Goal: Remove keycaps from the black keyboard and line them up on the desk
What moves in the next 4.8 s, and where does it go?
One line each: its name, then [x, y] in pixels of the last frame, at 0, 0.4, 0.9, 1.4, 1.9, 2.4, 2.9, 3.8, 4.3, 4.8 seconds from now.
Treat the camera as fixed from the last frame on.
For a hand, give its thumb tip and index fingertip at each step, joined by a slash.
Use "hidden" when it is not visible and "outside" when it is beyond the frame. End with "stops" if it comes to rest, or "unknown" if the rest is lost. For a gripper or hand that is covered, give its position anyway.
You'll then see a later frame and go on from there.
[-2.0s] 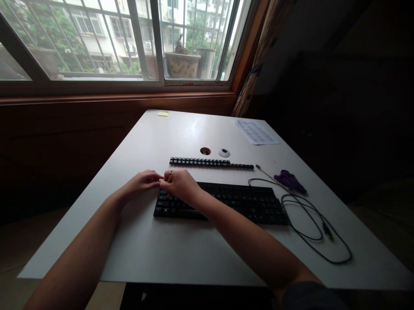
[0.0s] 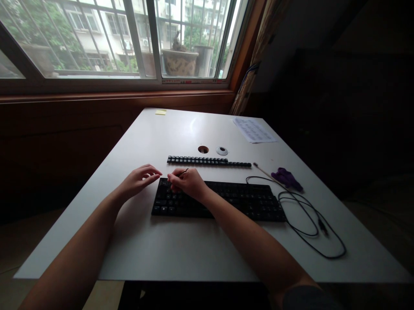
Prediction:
wire keycap puller: [179, 176] [177, 181] [177, 182] [180, 177] [181, 176] [191, 171] [200, 167] [198, 167] stops
wide black keycap: [169, 180] [167, 180] [165, 173] [166, 174] [165, 173] [161, 165] [169, 169] [169, 168] [171, 165] [170, 165]
left hand: [160, 178]/[162, 178] [167, 181]/[168, 179] [166, 175]/[165, 173] [165, 175]/[163, 172] [163, 174]/[163, 172] [160, 169]/[159, 165] [169, 170]/[168, 169] [163, 173]/[168, 169] [166, 173]/[172, 166] [165, 171]/[172, 164]
right hand: [168, 177]/[170, 183] [170, 182]/[168, 181] [171, 183]/[169, 182] [176, 177]/[175, 176] [178, 176]/[176, 175] [188, 168]/[187, 171] [204, 160]/[200, 165] [202, 161]/[198, 166] stops

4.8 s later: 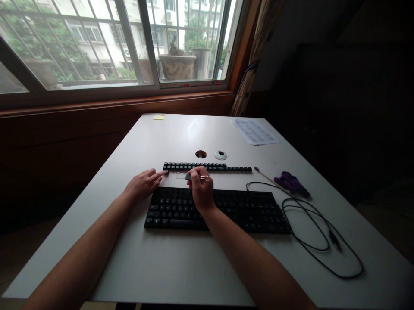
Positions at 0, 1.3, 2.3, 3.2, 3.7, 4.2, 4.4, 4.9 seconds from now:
wire keycap puller: [190, 177] [189, 177] [188, 177] [155, 187] [158, 184] [171, 187] [175, 185] [179, 182]
left hand: [161, 179]/[167, 172] [159, 178]/[166, 171] [157, 177]/[164, 170] [157, 190]/[152, 190] [156, 189]/[156, 189] [158, 188]/[156, 189] [158, 188]/[157, 189] [161, 182]/[163, 182]
right hand: [194, 170]/[191, 176] [193, 171]/[190, 176] [191, 170]/[189, 177] [142, 196]/[156, 194] [144, 192]/[158, 192] [157, 190]/[166, 197] [164, 186]/[167, 197] [175, 176]/[174, 184]

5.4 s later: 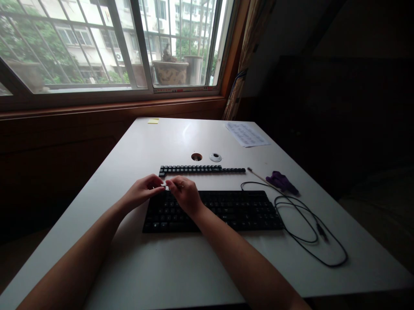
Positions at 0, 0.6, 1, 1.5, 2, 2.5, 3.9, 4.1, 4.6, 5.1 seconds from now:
left hand: [164, 188]/[163, 185] [164, 187]/[164, 184] [164, 184]/[163, 181] [162, 185]/[162, 183] [162, 185]/[165, 183] [159, 184]/[161, 184] [157, 185]/[156, 184] [157, 187]/[157, 185] [158, 188]/[154, 188] [158, 183]/[159, 186]
right hand: [169, 183]/[168, 187] [171, 178]/[169, 183] [175, 175]/[170, 180] [174, 177]/[169, 181] [174, 176]/[169, 181] [172, 180]/[167, 182] [166, 187]/[164, 181] [164, 190]/[162, 183] stops

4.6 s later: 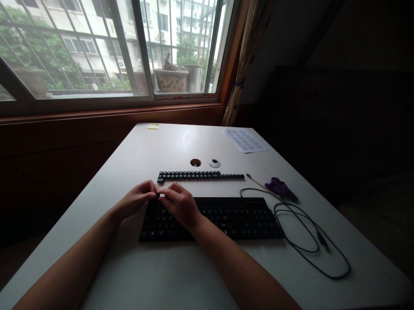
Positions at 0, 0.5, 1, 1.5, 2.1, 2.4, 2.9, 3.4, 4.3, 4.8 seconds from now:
wire keycap puller: [168, 199] [168, 198] hidden hidden [171, 188] stops
small black keycap: [158, 195] [160, 194] [170, 185] [166, 185] [167, 185] [167, 183] stops
left hand: [156, 194]/[152, 194] [157, 189]/[157, 192] [149, 178]/[149, 185] stops
right hand: [161, 198]/[157, 192] [162, 198]/[160, 191] [170, 188]/[169, 186] [170, 187]/[168, 183] [171, 189]/[165, 183] [171, 187]/[165, 180] stops

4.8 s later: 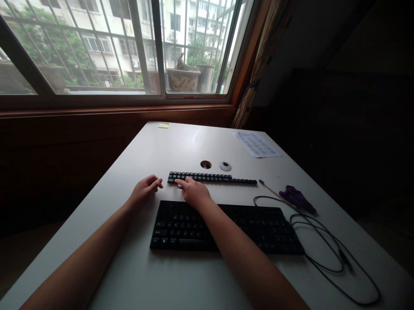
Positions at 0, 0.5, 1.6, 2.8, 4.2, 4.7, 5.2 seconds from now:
wire keycap puller: [180, 188] [180, 188] [194, 192] [185, 203] [182, 213] [191, 202] [194, 198]
left hand: [163, 179]/[161, 187] [163, 179]/[162, 187] [168, 198]/[168, 200] [169, 201]/[167, 202] [168, 201]/[167, 202] [169, 200]/[172, 200] [176, 212]/[183, 209]
right hand: [184, 189]/[176, 180] [184, 189]/[176, 179] [195, 176]/[192, 186] [176, 200]/[184, 210] [178, 208]/[181, 215] [190, 192]/[190, 203] [197, 186]/[194, 196]

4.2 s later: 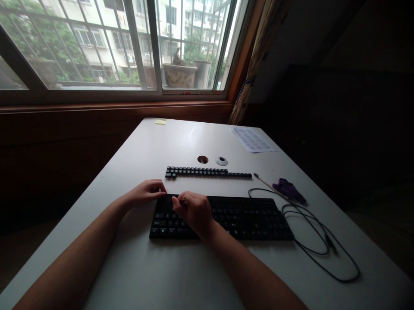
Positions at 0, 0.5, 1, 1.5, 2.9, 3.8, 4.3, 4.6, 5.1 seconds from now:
wire keycap puller: [180, 203] [188, 193] [191, 190] [191, 191] [193, 188] [195, 186] [196, 187] [203, 187] [199, 201]
small black keycap: hidden [180, 204] [178, 199] [178, 199] [179, 196] [180, 195] [172, 184] [174, 186] [174, 190]
left hand: [166, 194]/[165, 195] [167, 192]/[169, 192] [173, 203]/[180, 200] [175, 201]/[178, 200] [176, 200]/[178, 200] [178, 199]/[185, 196] [173, 187]/[178, 182] [173, 190]/[176, 179] [174, 192]/[173, 177]
right hand: [175, 199]/[179, 206] [187, 183]/[187, 195] [194, 178]/[191, 188] [195, 178]/[192, 188] [197, 177]/[193, 186] [200, 175]/[196, 184] [202, 176]/[196, 185] [207, 180]/[200, 185] [193, 195]/[188, 194]

